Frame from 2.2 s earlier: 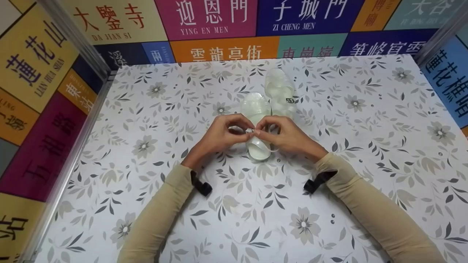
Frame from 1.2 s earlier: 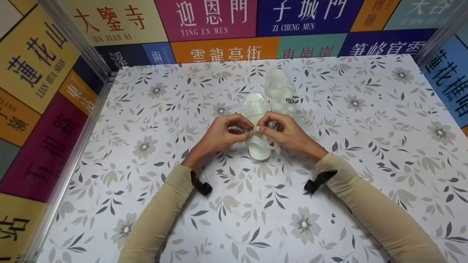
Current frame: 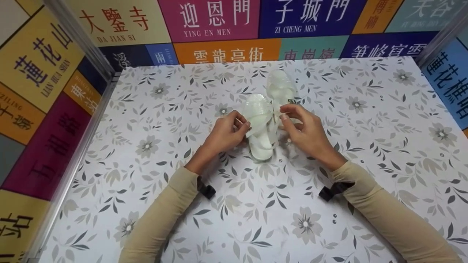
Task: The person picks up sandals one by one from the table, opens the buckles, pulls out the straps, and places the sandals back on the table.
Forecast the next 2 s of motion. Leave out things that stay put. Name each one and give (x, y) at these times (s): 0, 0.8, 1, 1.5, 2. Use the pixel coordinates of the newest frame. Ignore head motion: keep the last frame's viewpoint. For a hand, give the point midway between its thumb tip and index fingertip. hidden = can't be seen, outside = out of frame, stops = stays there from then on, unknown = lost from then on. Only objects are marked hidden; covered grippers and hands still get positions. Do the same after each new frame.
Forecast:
pale translucent jelly sandal: (259, 126) (259, 126) (259, 126) (256, 115) (252, 105)
left hand: (253, 120) (255, 121) (255, 120) (251, 114) (248, 106)
right hand: (285, 111) (273, 127) (273, 126) (270, 117) (265, 107)

